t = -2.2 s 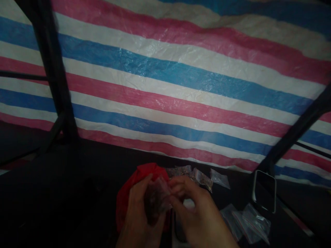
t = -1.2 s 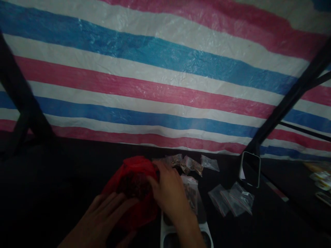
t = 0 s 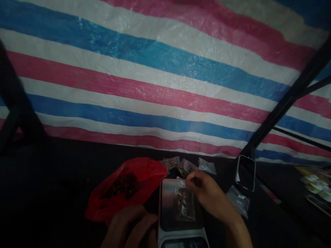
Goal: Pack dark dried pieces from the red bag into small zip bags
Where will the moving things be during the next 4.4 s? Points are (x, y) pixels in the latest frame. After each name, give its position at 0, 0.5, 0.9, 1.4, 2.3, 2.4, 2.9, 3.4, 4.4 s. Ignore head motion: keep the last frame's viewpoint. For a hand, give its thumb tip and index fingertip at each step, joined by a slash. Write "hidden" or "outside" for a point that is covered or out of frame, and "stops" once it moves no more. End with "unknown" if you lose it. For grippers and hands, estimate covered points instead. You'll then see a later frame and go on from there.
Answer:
red plastic bag: (126, 187) (126, 187) (101, 195) (30, 208) (30, 208) (30, 208) (30, 208) (108, 196) (115, 199)
small clear zip bag of dark pieces: (184, 200) (118, 201) (50, 212) (23, 206) (78, 192) (83, 193) (83, 205) (102, 197) (77, 199)
right hand: (188, 181)/(185, 186) (130, 190)/(119, 199) (128, 167)/(117, 168) (85, 185)/(89, 178) (80, 185)/(63, 184) (80, 188)/(63, 183) (134, 192)/(118, 193) (147, 188)/(137, 181) (138, 196)/(130, 184)

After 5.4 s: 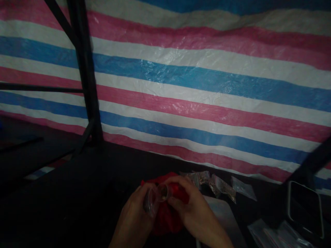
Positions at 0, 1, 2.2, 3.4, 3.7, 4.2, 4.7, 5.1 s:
red plastic bag: (167, 207) (167, 207) (167, 199) (161, 202) stops
small clear zip bag of dark pieces: (151, 203) (150, 202) (136, 199) (126, 192) (142, 196) (147, 199) (137, 194) (176, 199)
small clear plastic scoop cup: (163, 192) hidden (185, 189) (173, 186) (170, 186) (151, 194) hidden hidden
left hand: (156, 193)/(159, 195) (157, 198)/(159, 194) (145, 193)/(141, 196) (143, 185)/(133, 186) (154, 187)/(150, 186) (155, 190)/(157, 189) (149, 185)/(137, 183) (179, 202)/(171, 177)
right hand: (173, 198)/(164, 185) (159, 198)/(145, 193) (196, 202)/(175, 190) (173, 202)/(163, 189) (178, 193)/(167, 179) (161, 196)/(139, 192) (164, 195)/(158, 179) (192, 188)/(187, 190)

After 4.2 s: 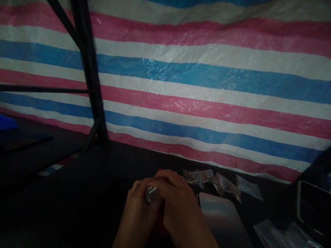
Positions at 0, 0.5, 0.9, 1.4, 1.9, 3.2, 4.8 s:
red plastic bag: (160, 224) (160, 224) (160, 224) (171, 197) (167, 195) (159, 193) (159, 193)
small clear zip bag of dark pieces: (151, 196) (141, 191) (179, 197) (217, 219) hidden (218, 224) (167, 199)
small clear plastic scoop cup: (154, 192) hidden hidden hidden (179, 190) (179, 190) hidden
left hand: (158, 187)/(160, 186) (152, 183)/(140, 180) (182, 199)/(173, 175) (164, 193)/(156, 181) (141, 189)/(143, 171) (209, 230)/(199, 203) (172, 195)/(162, 186)
right hand: (164, 193)/(142, 189) (167, 192)/(160, 177) (194, 185)/(189, 188) (228, 197)/(223, 191) (201, 194)/(184, 186) (225, 206)/(221, 209) (179, 198)/(170, 187)

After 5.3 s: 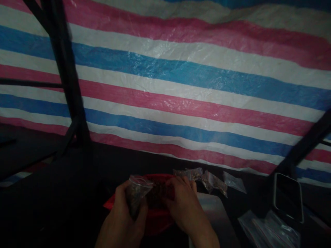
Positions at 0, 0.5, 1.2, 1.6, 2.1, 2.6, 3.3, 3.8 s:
small clear zip bag of dark pieces: (137, 195) (135, 195) (131, 195) (131, 196) (151, 200) (148, 199) (184, 195) (219, 204)
small clear plastic scoop cup: hidden (170, 193) (158, 192) (150, 192) (163, 191) (164, 179) (163, 188) (162, 194)
right hand: (168, 198)/(163, 187) (169, 197)/(165, 191) (157, 198)/(146, 191) (156, 197)/(149, 187) (166, 201)/(147, 186) (169, 188)/(154, 173) (192, 188)/(189, 186) (224, 197)/(220, 192)

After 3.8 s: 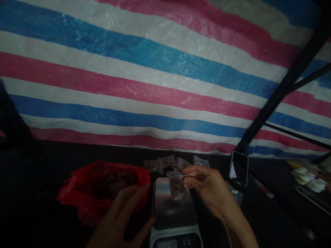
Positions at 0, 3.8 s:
small clear zip bag of dark pieces: (177, 185) (160, 198)
left hand: (145, 210)/(145, 185) (118, 198)/(124, 177)
right hand: (182, 179)/(180, 175) (164, 177)/(166, 165)

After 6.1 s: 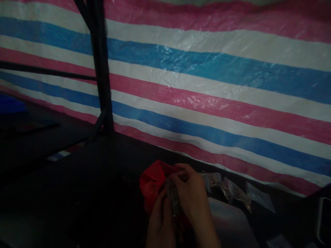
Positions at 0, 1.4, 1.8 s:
small clear zip bag of dark pieces: (173, 198) (233, 234) (233, 234)
left hand: (164, 194)/(165, 188) (183, 201)/(178, 188) (182, 203)/(177, 192)
right hand: (174, 175)/(172, 165) (245, 208)/(237, 199) (257, 209)/(246, 200)

